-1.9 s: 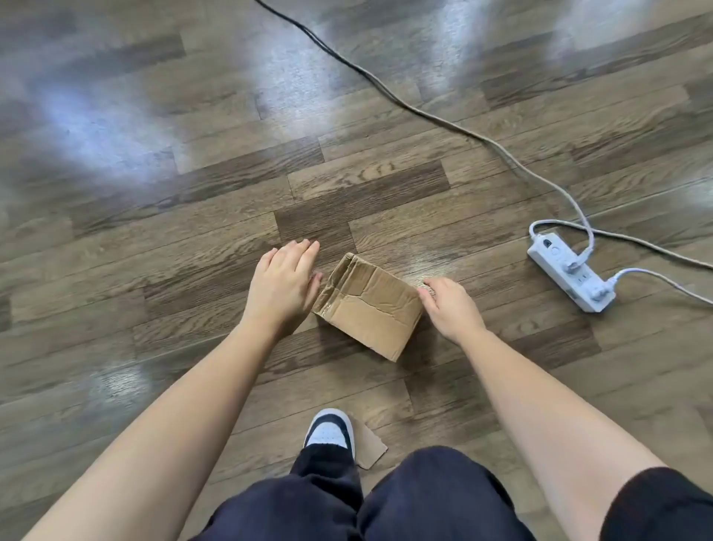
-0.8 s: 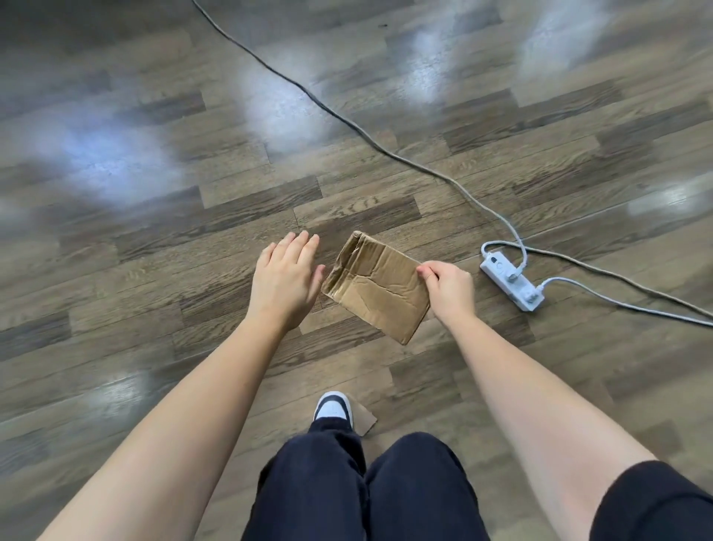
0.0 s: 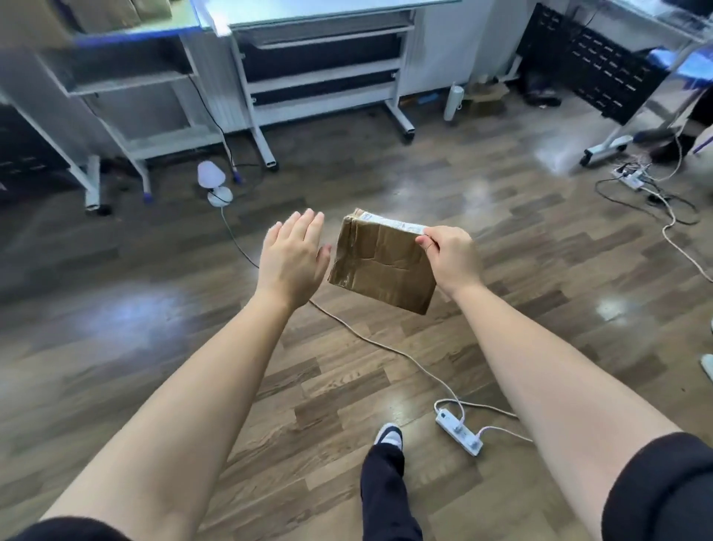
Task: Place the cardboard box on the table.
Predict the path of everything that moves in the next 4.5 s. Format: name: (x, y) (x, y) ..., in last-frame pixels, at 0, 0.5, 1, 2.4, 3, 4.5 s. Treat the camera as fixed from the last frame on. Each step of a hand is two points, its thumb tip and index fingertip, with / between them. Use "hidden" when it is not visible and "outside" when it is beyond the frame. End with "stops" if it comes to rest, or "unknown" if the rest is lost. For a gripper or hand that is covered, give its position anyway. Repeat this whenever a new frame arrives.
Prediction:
small brown cardboard box: (383, 261) (388, 108) (311, 9) outside outside outside
left hand: (324, 244)/(315, 219) (321, 100)/(309, 80) outside outside outside outside
right hand: (422, 237)/(427, 247) (417, 75)/(420, 83) outside outside outside outside

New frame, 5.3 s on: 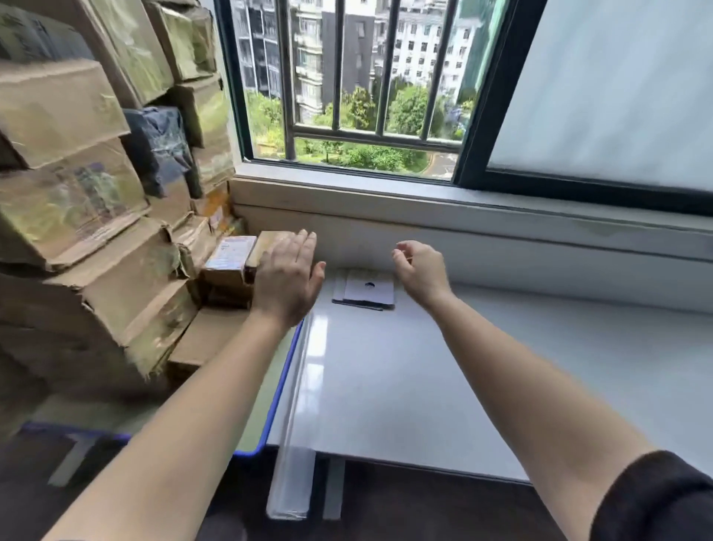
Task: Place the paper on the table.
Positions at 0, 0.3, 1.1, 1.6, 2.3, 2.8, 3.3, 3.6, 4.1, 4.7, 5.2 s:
white paper card marked 处理中: (369, 289) (369, 289) (369, 289) (371, 295) (372, 292) (397, 290) (395, 298) (392, 292) (377, 295) stops
white paper card marked 已完成: hidden hidden hidden hidden hidden (350, 305) (352, 301) (364, 305) (418, 301) (498, 308) (497, 308)
white paper card marked 待处理: hidden hidden hidden hidden (342, 281) (321, 293) (321, 288) (334, 293) (402, 320) (469, 313) (486, 311)
left hand: (320, 266)/(309, 246) (341, 282)/(330, 275) (347, 287)/(336, 287) (356, 290)/(347, 287) (348, 286)/(343, 291) (326, 304)/(327, 300) (326, 301)/(329, 296) (339, 302)/(339, 305) (388, 302)/(391, 304) (448, 314)/(451, 315) (467, 311)/(468, 314)
right hand: (397, 253)/(397, 251) (401, 275)/(401, 275) (397, 289)/(395, 295) (391, 288)/(396, 290) (391, 289)/(398, 289) (420, 289)/(423, 291) (414, 302)/(412, 294) (409, 299)/(406, 297) (431, 307)/(438, 306) (515, 311)/(522, 304) (514, 315)/(523, 312)

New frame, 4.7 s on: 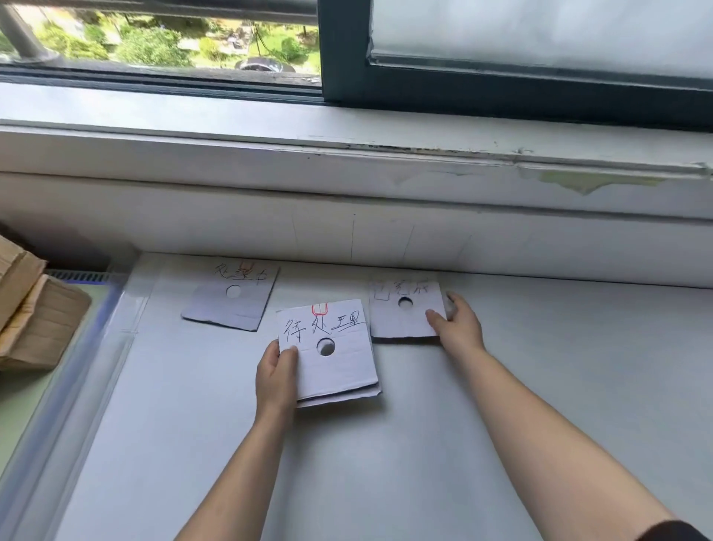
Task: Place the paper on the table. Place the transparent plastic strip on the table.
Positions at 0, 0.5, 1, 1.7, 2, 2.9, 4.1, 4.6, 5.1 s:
white paper card marked 待处理: (326, 349) (353, 347) (408, 348) (564, 331) (546, 325) (529, 314) stops
white paper card marked 异常: hidden hidden (369, 329) (545, 382) (559, 377) (611, 357) outside outside outside
left hand: (294, 352)/(305, 347) (325, 345)/(332, 344) (378, 342)/(375, 336) (472, 363)/(477, 363) (485, 360)/(488, 361) (541, 334)/(546, 342) (611, 406)/(614, 411) (610, 402)/(608, 405) (496, 462)/(476, 445)
right hand: (428, 314)/(444, 297) (426, 319)/(445, 308) (439, 347)/(448, 337) (602, 325)/(600, 316) (582, 319)/(581, 315) (594, 361)/(589, 351) outside (712, 332)/outside (582, 367)/(565, 350)

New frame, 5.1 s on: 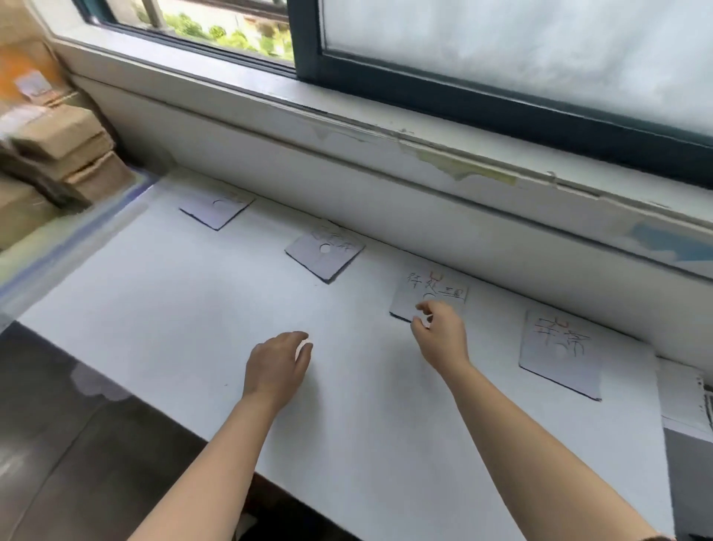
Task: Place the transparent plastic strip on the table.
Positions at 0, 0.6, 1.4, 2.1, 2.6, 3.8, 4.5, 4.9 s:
transparent plastic strip: hidden hidden hidden hidden hidden (107, 256) (118, 234) (116, 227)
transparent plastic strip: (78, 248) (78, 248) (78, 248) (63, 260) (73, 251) (19, 235) (24, 215) (20, 211)
left hand: (305, 343)/(304, 335) (110, 317)/(116, 305) (33, 265)/(31, 245) (43, 246)/(36, 256) (38, 237)/(55, 244) outside/(22, 233) outside/(18, 224) outside/(16, 226)
right hand: (418, 319)/(416, 308) (201, 295)/(202, 289) (133, 259)/(137, 255) (72, 255)/(97, 255) (67, 259)/(74, 254) (119, 246)/(122, 248) (130, 230)/(134, 234) (123, 220)/(134, 226)

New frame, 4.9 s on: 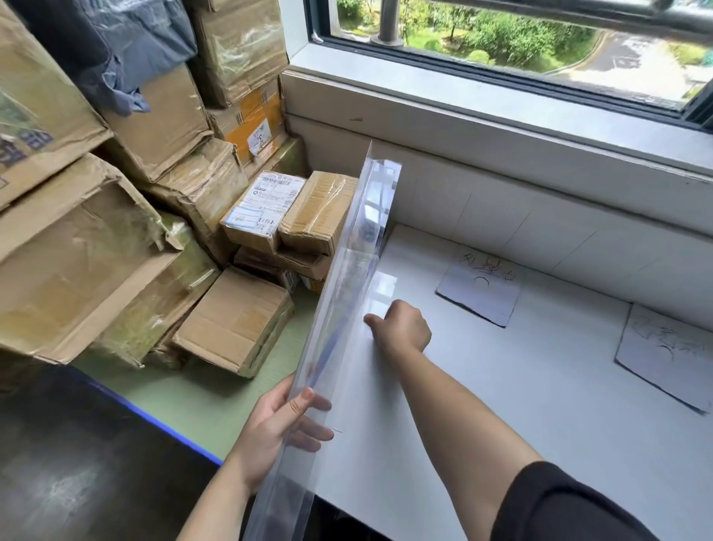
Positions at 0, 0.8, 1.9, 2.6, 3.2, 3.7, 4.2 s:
transparent plastic strip: hidden hidden (547, 435) (555, 408) (568, 417) stops
transparent plastic strip: (323, 351) (386, 386) (450, 405) (489, 413) (569, 511) outside outside
left hand: (317, 392)/(322, 375) (365, 394)/(384, 384) (433, 430)/(437, 416) (479, 440)/(472, 426) (562, 537)/(551, 495) outside outside
right hand: (372, 315)/(390, 324) (397, 379)/(404, 383) (565, 414)/(574, 406) (580, 382)/(591, 378) (556, 509)/(574, 504) outside outside

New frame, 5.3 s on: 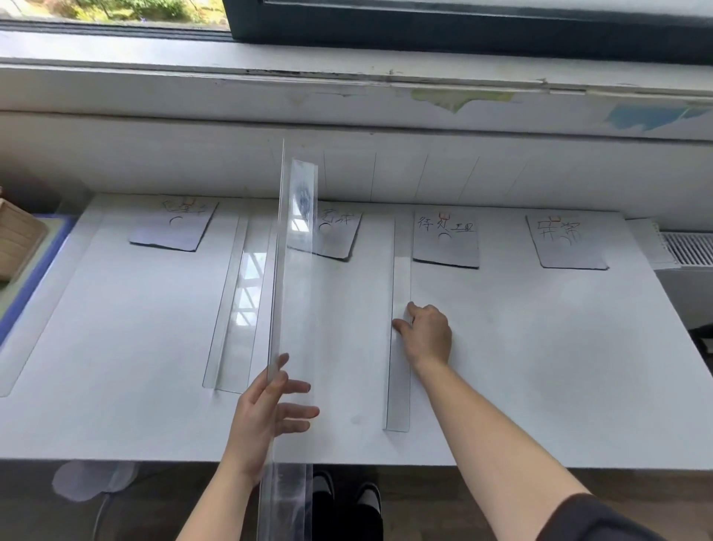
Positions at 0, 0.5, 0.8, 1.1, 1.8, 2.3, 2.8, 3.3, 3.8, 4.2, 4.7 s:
transparent plastic strip: (400, 323) (404, 298) (405, 312) stops
transparent plastic strip: hidden hidden hidden hidden (499, 416) (544, 383) (542, 368) (545, 368) (565, 362) stops
transparent plastic strip: (292, 346) (293, 340) (303, 344) (336, 360) (399, 406) (485, 394) (490, 375) (493, 365) (574, 369) (669, 380) outside
left hand: (290, 375)/(293, 355) (293, 372)/(295, 353) (281, 369)/(303, 355) (320, 373)/(337, 355) (384, 411)/(396, 393) (483, 413)/(474, 390) (484, 388)/(477, 372) (486, 377)/(479, 364) (568, 366)/(565, 357) (680, 368)/(679, 364) (683, 442)/(647, 447)
right hand: (396, 321)/(409, 324) (405, 294)/(414, 291) (417, 291)/(423, 287) (351, 366)/(355, 370) (517, 410)/(512, 405) (566, 381)/(561, 380) (561, 364)/(560, 366) (555, 365)/(559, 371) (598, 398)/(583, 406) (692, 399)/(687, 405) outside

